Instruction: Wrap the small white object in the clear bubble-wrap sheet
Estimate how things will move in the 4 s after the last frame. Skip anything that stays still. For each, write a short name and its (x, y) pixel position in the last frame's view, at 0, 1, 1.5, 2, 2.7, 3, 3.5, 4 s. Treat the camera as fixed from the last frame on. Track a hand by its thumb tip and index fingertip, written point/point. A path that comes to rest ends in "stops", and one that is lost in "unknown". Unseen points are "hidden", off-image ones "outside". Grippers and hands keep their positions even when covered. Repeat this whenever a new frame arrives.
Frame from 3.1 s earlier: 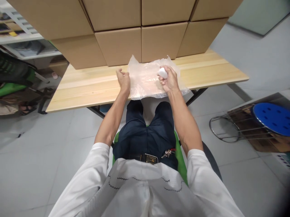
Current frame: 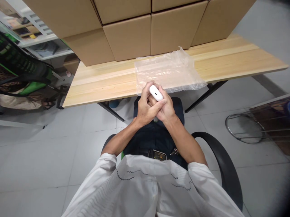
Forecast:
small white earbud case: (156, 93) (155, 97) (147, 95) (148, 96) (147, 96) (149, 96) (146, 95) (149, 97)
left hand: (165, 99)/(153, 81) (150, 86)/(150, 88) unknown
right hand: (159, 79)/(146, 83) (155, 83)/(145, 91) (146, 93)/(143, 86) (147, 90)/(142, 91) (150, 89)/(140, 87) (149, 90)/(147, 79) (146, 94)/(141, 85) (148, 97)/(143, 90)

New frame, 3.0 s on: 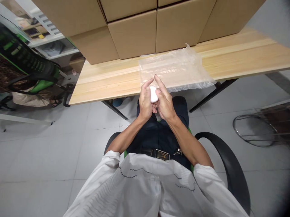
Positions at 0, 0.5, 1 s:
left hand: (146, 84)/(152, 80) (138, 83)/(155, 89) (142, 83)/(162, 97)
right hand: (153, 88)/(152, 77) (150, 93)/(145, 84) (152, 95)/(148, 89)

